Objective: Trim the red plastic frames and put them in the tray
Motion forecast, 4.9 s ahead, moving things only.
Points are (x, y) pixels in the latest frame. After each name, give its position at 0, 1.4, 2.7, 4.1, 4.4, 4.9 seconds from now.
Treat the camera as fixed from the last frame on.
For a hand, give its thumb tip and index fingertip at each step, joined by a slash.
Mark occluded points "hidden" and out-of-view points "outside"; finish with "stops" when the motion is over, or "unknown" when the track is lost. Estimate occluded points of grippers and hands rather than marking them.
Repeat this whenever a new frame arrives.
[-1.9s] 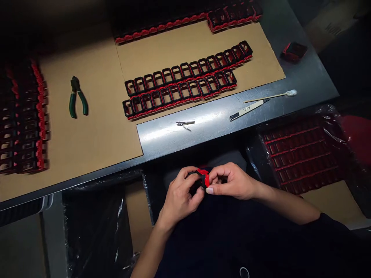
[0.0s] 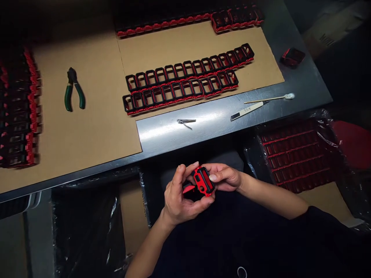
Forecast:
red and black plastic frame: (203, 181) (197, 190) (204, 189) (200, 193) (201, 194) (205, 198)
red and black plastic frame: (190, 191) (185, 198) (191, 195) (186, 200) (187, 200) (190, 202)
metal nail clipper: (186, 122) (206, 135) (219, 193) (188, 121) stops
left hand: (212, 198)/(183, 164) (207, 206)/(191, 171) (214, 215)/(199, 171) (206, 204)/(195, 177) (209, 210)/(197, 178) (211, 219)/(202, 180)
right hand: (210, 179)/(197, 176) (208, 140)/(206, 132) (218, 205)/(217, 202) (206, 197)/(196, 186) (203, 212)/(199, 198) (204, 214)/(204, 201)

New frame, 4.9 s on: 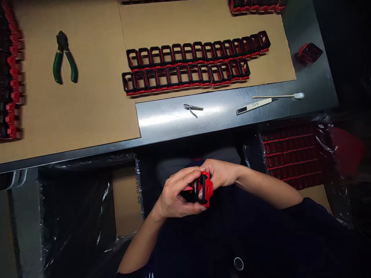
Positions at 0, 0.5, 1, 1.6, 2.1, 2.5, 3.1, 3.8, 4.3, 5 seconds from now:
red and black plastic frame: (204, 189) (205, 191) (200, 185) (202, 188) (203, 190) (204, 191) (202, 190) (188, 186) (190, 187) (190, 182)
red and black plastic frame: (188, 192) (189, 192) (185, 189) (187, 192) (188, 193) (190, 194) (187, 194) (176, 192) (176, 191) (179, 189)
left hand: (208, 210)/(204, 171) (210, 211)/(206, 172) (206, 201)/(197, 170) (210, 207)/(201, 169) (210, 208)/(201, 171) (211, 204)/(204, 171) (209, 205)/(201, 171) (197, 200)/(183, 174) (199, 208)/(181, 177) (199, 200)/(181, 164)
right hand: (203, 205)/(202, 192) (204, 205)/(201, 194) (200, 179)/(202, 183) (199, 187)/(200, 187) (200, 189)/(200, 189) (198, 190)/(200, 189) (199, 190)/(198, 189) (199, 176)/(189, 177) (203, 178)/(195, 179) (197, 187)/(198, 190)

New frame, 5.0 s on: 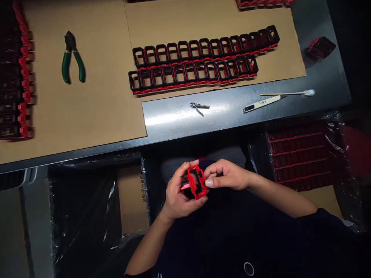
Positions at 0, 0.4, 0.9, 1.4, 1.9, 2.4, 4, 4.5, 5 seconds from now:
red and black plastic frame: (197, 181) (197, 179) (198, 180) (198, 179) (198, 177) (197, 175) hidden (193, 174) (206, 174)
red and black plastic frame: (186, 188) (188, 187) (188, 187) (188, 186) (188, 184) (180, 186) (135, 186) hidden hidden
left hand: (207, 199)/(188, 163) (208, 197)/(193, 163) (207, 198)/(192, 164) (208, 195)/(191, 162) (209, 194)/(191, 160) (188, 197)/(186, 165) (123, 169)/(123, 170) (197, 189)/(189, 173) (213, 189)/(201, 156)
right hand: (205, 186)/(205, 190) (203, 186)/(204, 184) (203, 187)/(207, 183) (203, 185)/(207, 181) (203, 184)/(196, 180) (202, 178)/(199, 170) (193, 167)/(194, 166) (184, 164)/(185, 163) (205, 164)/(206, 162)

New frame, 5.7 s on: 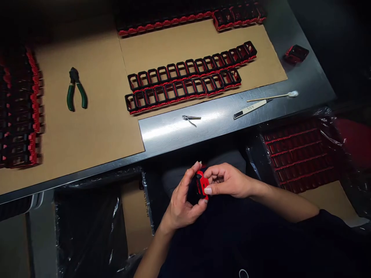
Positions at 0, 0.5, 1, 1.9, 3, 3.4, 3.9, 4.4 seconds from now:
red and black plastic frame: (202, 185) (201, 184) (202, 184) (201, 189) (197, 180) (200, 181) (203, 184) (203, 183)
left hand: (203, 197)/(192, 169) (201, 199)/(192, 167) (202, 198)/(193, 173) (194, 179)/(196, 191) (205, 191)/(189, 165) (201, 190)/(192, 165) (199, 191)/(198, 169) (200, 190)/(188, 169)
right hand: (204, 194)/(202, 186) (205, 197)/(202, 187) (209, 193)/(202, 185) (202, 201)/(200, 198) (209, 177)/(197, 181) (210, 172)/(202, 173) (210, 150)/(212, 152) (206, 181)/(204, 182)

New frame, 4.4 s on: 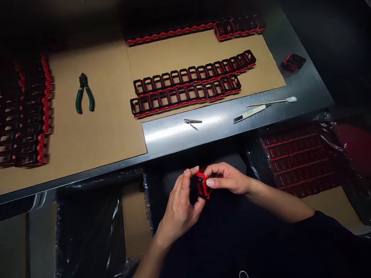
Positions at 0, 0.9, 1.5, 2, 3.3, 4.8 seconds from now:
red and black plastic frame: (203, 185) (203, 186) (201, 183) (199, 184) (193, 189) (202, 188)
metal nail clipper: (193, 122) (193, 122) (193, 122) (193, 122) (195, 122) (216, 189)
left hand: (200, 192)/(188, 170) (204, 195)/(191, 168) (202, 195)/(184, 165) (198, 197)/(194, 169) (195, 201)/(182, 176) (206, 200)/(195, 174)
right hand: (206, 183)/(204, 184) (213, 188)/(199, 182) (207, 183)/(198, 181) (203, 176)/(203, 180) (193, 128)/(195, 120) (216, 202)/(213, 200)

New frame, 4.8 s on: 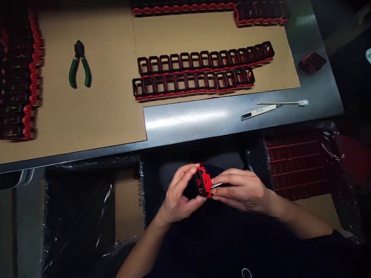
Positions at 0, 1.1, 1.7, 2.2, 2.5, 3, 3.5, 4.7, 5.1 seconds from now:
red and black plastic frame: (203, 182) (179, 187) (178, 190) (202, 186) (205, 192) (208, 196) (208, 197) (197, 183) (199, 181)
metal nail clipper: (219, 185) (204, 155) (191, 115) stops
left hand: (205, 194)/(198, 167) (187, 204)/(174, 171) (189, 207)/(172, 174) (205, 200)/(196, 171) (207, 208)/(202, 173) (209, 213)/(208, 177) (209, 211)/(209, 177) (200, 196)/(192, 170) (199, 193)/(189, 164)
right hand: (216, 197)/(213, 195) (209, 161)/(208, 161) (198, 129)/(199, 130) (203, 195)/(202, 190) (203, 204)/(205, 199) (203, 209)/(208, 196) (206, 213)/(205, 198) (210, 182)/(202, 178) (208, 185)/(203, 180)

